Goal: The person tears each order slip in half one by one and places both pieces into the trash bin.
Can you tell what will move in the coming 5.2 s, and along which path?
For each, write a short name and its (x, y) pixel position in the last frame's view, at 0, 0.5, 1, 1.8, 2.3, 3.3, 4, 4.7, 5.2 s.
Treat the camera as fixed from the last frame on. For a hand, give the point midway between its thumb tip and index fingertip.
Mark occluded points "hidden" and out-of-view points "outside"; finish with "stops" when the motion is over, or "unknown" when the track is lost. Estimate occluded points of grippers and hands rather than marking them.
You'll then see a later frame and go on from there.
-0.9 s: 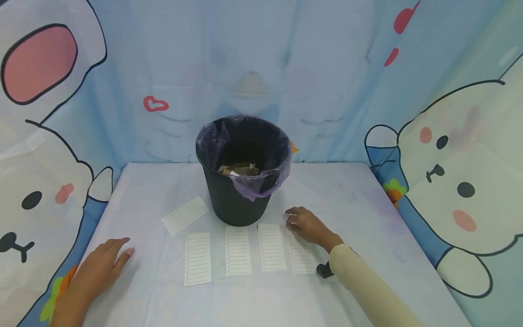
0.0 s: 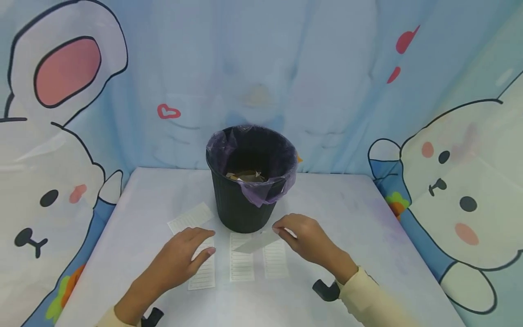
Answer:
white lined order slip: (257, 242) (241, 256) (240, 256) (233, 263) (233, 264) (234, 267) (234, 267) (238, 270) (239, 270)
left hand: (231, 240) (250, 253) (246, 254) (246, 258) (245, 257) (246, 256) (244, 259) stops
right hand: (290, 228) (268, 236) (268, 239) (248, 256) (250, 257) (250, 255) (252, 255) (255, 254) (256, 251)

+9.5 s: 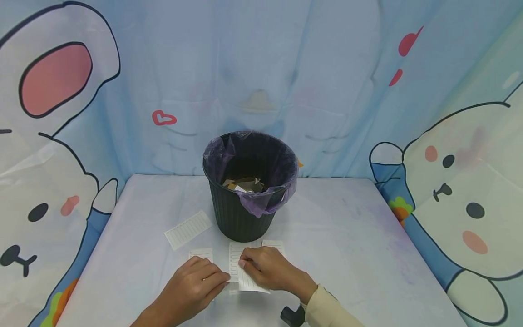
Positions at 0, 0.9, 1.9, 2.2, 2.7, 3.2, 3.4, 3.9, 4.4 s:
white lined order slip: (240, 282) (241, 283) (243, 281) (244, 281) (245, 280) (245, 280) (247, 279) (249, 275) (267, 233)
left hand: (244, 277) (246, 279) (246, 282) (246, 283) (247, 283) (249, 285) (249, 285) (247, 276) (238, 223)
right hand: (256, 261) (258, 260) (260, 260) (260, 259) (261, 258) (262, 258) (263, 258) (266, 255) (283, 223)

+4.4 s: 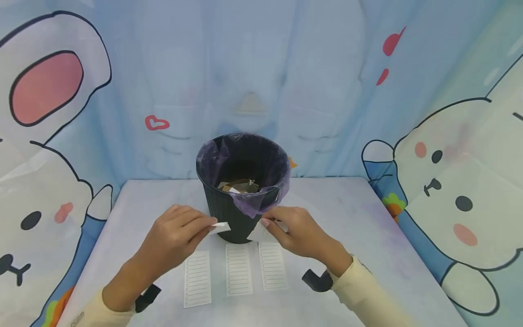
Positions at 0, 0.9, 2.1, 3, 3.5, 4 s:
white lined order slip: (261, 233) (262, 162) hidden hidden hidden hidden
left hand: (231, 223) (235, 159) (238, 164) (207, 201) (210, 233) (206, 244)
right hand: (276, 222) (277, 148) (275, 156) (322, 189) (305, 230) (279, 239)

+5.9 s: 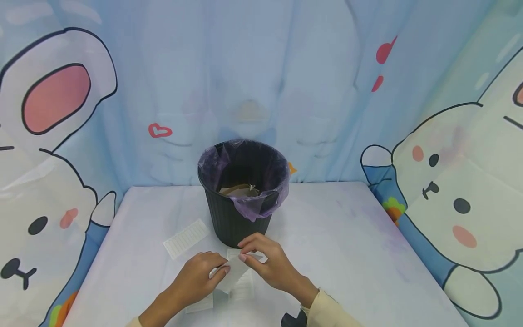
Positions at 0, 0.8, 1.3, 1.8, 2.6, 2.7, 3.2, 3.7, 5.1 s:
white lined order slip: (234, 272) (226, 278) (227, 283) (229, 284) (231, 278) (231, 279) (231, 280) (233, 280) (235, 277)
right hand: (256, 253) (260, 249) (250, 265) (252, 268) (252, 262) (252, 263) (253, 262) (254, 261) (256, 257)

